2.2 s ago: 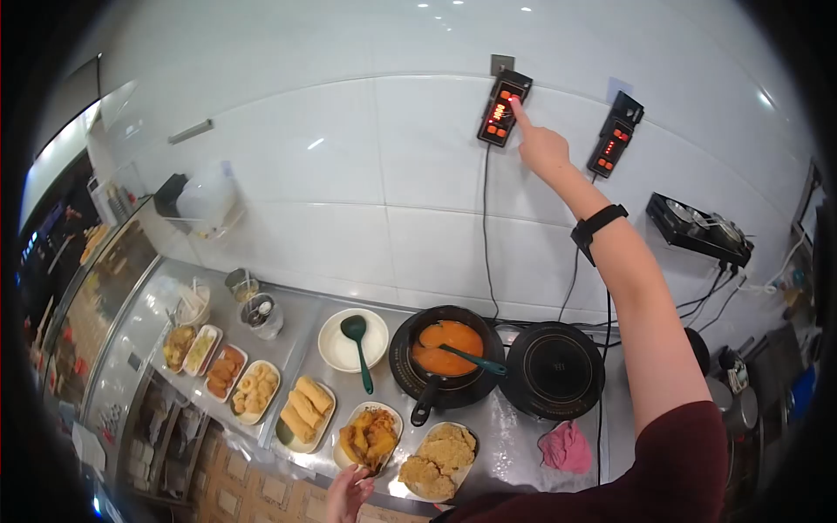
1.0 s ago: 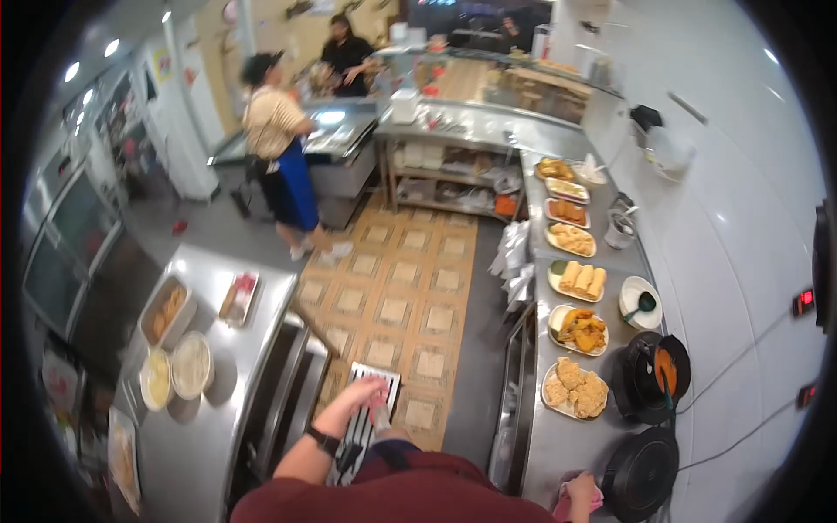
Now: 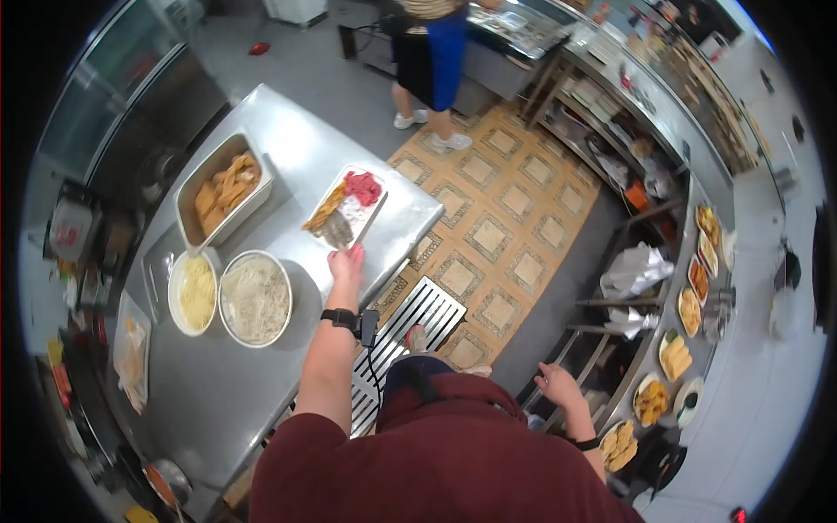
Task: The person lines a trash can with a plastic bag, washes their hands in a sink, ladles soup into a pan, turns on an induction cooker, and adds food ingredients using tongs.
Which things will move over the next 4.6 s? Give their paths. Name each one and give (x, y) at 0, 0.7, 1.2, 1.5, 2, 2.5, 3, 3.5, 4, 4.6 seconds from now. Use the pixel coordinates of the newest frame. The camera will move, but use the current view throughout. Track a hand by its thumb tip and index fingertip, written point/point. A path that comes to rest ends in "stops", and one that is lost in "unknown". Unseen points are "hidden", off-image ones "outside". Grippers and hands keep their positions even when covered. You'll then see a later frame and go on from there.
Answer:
white tray with raw red meat and onion: (347, 208) (520, 263) (631, 354) (637, 346) (648, 332) (644, 393) (627, 457) (613, 451) stops
plate of breaded cutlets: (619, 446) (619, 446) (624, 438) (632, 425) (647, 406) stops
plate of golden fried chicken pieces: (650, 400) (650, 400) (650, 400) (650, 400) (669, 375) stops
bunch of raw shrimp: (337, 230) (491, 267) (623, 344) (632, 335) (647, 317) (649, 376) (612, 443) stops
pink cloth: hidden (558, 521) (558, 521) (558, 521) (558, 521) (558, 521) (558, 521) outside outside outside
left hand: (345, 247)/(342, 245) (473, 285)/(474, 272) (613, 353)/(616, 345) (624, 342)/(626, 334) (642, 320)/(643, 316) (648, 371)/(647, 372) (606, 451)/(605, 445) (589, 387)/(581, 384) (549, 363)/(545, 363) (547, 354)/(544, 359)
right hand: (539, 379)/(544, 365) (595, 448)/(590, 445) (609, 452)/(609, 449) (619, 439)/(617, 437) (637, 420)/(635, 417) (625, 448)/(623, 444) (641, 489)/(650, 482) (585, 516)/(587, 518) (592, 507)/(592, 509) (599, 482)/(595, 484)

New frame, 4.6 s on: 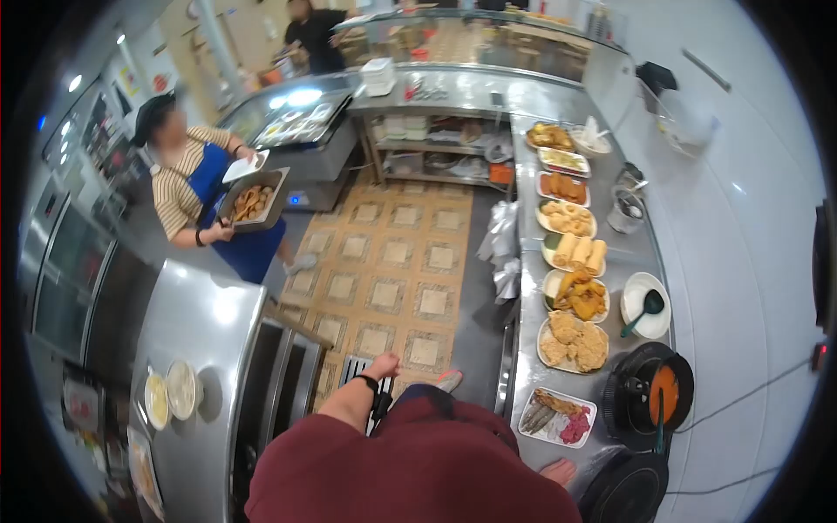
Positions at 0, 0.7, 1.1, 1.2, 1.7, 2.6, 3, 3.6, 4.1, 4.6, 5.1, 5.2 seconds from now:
left hand: (398, 358)/(399, 363) (528, 335)/(538, 312) (445, 346)/(444, 333) (420, 348)/(417, 341) (425, 357)/(423, 344) (424, 360)/(425, 349) (428, 359)/(430, 350) (559, 345)/(568, 321) (544, 352)/(549, 349) (430, 341)/(430, 345) (446, 341)/(444, 344) (445, 341)/(444, 345)

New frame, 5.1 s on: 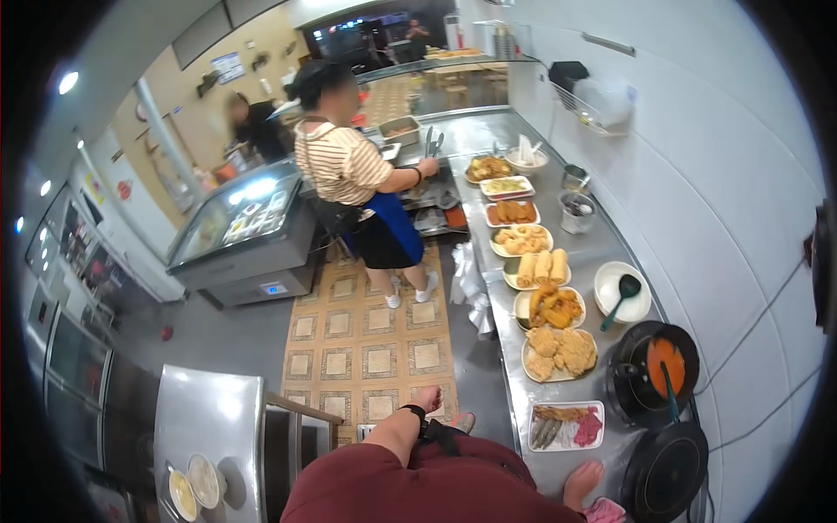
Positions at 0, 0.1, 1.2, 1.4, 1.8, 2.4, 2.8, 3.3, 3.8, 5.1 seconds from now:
white tray with raw red meat and onion: (566, 426) (566, 426) (566, 426) (566, 426) (568, 428) (572, 447) stops
bunch of raw shrimp: (545, 433) (545, 433) (545, 433) (545, 433) (545, 433) (568, 464) (560, 465) (561, 464) (561, 461) (673, 384)
left hand: (438, 387)/(437, 391) (437, 388)/(436, 391) (457, 372)/(455, 377) (499, 370)/(500, 371) (548, 407)/(554, 398) (558, 446)/(553, 437) (558, 454)/(553, 432) (559, 447)/(552, 435) (535, 429)/(532, 423) (516, 404)/(514, 403)
right hand: (587, 463)/(587, 466) (587, 463)/(587, 467) (590, 461)/(592, 462) (591, 458)/(593, 459) (566, 449)/(564, 458) (565, 469)/(581, 467) (551, 474)/(576, 465) (557, 474)/(578, 466) (554, 471)/(573, 462) (673, 402)/(671, 407)

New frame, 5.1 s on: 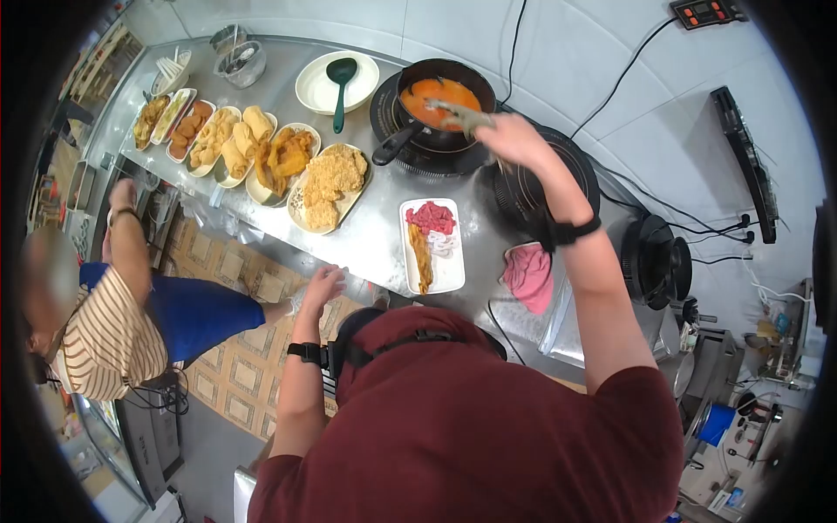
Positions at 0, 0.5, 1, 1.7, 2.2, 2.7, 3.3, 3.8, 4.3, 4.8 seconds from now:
bunch of raw shrimp: (460, 116) (434, 113) hidden hidden hidden hidden hidden hidden hidden hidden
green ladle with teal handle: (470, 122) (470, 122) (470, 122) (470, 122) (451, 100) (473, 103) (463, 119) stops
pink cloth: (527, 276) (527, 276) (526, 269) (532, 278) (532, 278) (532, 278) (526, 279) (520, 281) (510, 281) (510, 281)
left hand: (338, 270)/(338, 268) (326, 273)/(326, 271) (370, 246)/(370, 243) (346, 256)/(345, 255) (320, 285)/(321, 284) (333, 269)/(333, 268) (296, 318)/(297, 318) (255, 347)/(259, 343) (208, 407)/(212, 404) (173, 367)/(177, 365)
right hand: (478, 134)/(483, 138) (446, 111)/(456, 99) (526, 253)/(536, 247) (493, 174)/(501, 165) (481, 136)/(470, 122) (500, 161)/(494, 140) (525, 271)/(539, 258) (523, 285)/(540, 273) (269, 250)/(268, 231) (171, 225)/(180, 215)

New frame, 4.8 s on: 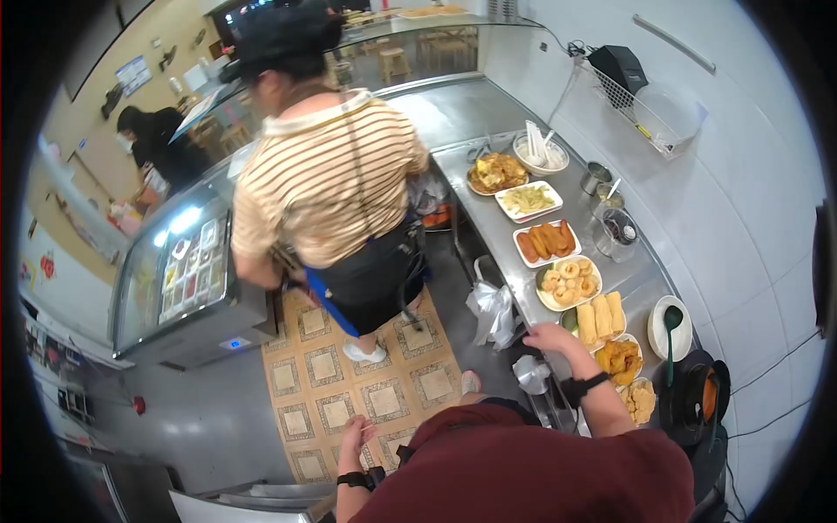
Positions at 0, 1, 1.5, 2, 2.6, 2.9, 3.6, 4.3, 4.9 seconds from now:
metal tongs: hidden (478, 135) (502, 129) (401, 114) (330, 153) (337, 156) (376, 173) (606, 367) (642, 438)
grey-handled scissors: hidden (479, 150) (479, 150) (479, 150) (474, 153) (440, 144) (498, 332) (597, 522) (656, 496)
white tray with breaded cutlet and dark meat: hidden (357, 158) (357, 158) (357, 158) (357, 158) (357, 157) (402, 185) (584, 412) (627, 465)
left hand: (361, 417)/(363, 416) (349, 357)/(351, 358) (348, 235)/(349, 242) (413, 129)/(419, 139) (343, 168)/(340, 171) (349, 168)/(344, 172) (380, 191)/(382, 187) (575, 386)/(586, 374) (619, 454)/(621, 446)
right hand: (525, 341)/(531, 335) (477, 154)/(481, 157) (493, 148)/(496, 150) (413, 134)/(415, 137) (469, 153)/(479, 151) (427, 144)/(450, 145) (484, 326)/(494, 334) (593, 515)/outside (646, 511)/(655, 505)

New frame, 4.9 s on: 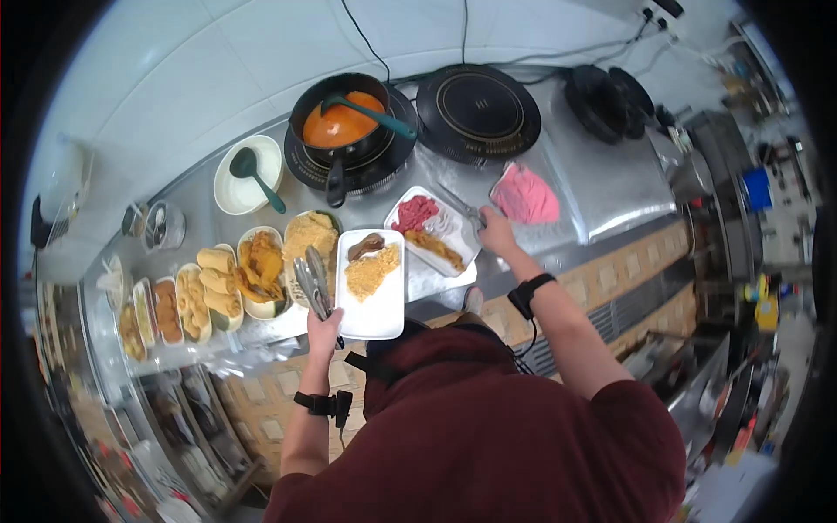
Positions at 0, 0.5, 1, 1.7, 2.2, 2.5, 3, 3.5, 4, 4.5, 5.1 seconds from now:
metal tongs: (315, 286) (354, 281) (338, 288) (346, 282) stops
grey-handled scissors: (466, 211) (543, 206) (506, 216) (511, 194) (509, 195) (517, 196) (504, 210) (494, 151) (507, 168) (528, 192) (522, 231)
white tray with breaded cutlet and dark meat: (370, 284) (397, 260) stops
left hand: (341, 307)/(333, 299) (383, 295)/(375, 294) (365, 309)/(362, 304) (369, 309)/(364, 301) stops
right hand: (484, 228)/(483, 211) (541, 228)/(545, 209) (526, 230)/(518, 214) (531, 211)/(527, 193) (529, 211)/(524, 193) (530, 209)/(524, 192) (523, 219)/(515, 205) (499, 171)/(496, 151) (518, 176)/(510, 159) (542, 204)/(537, 189) (545, 237)/(539, 222)

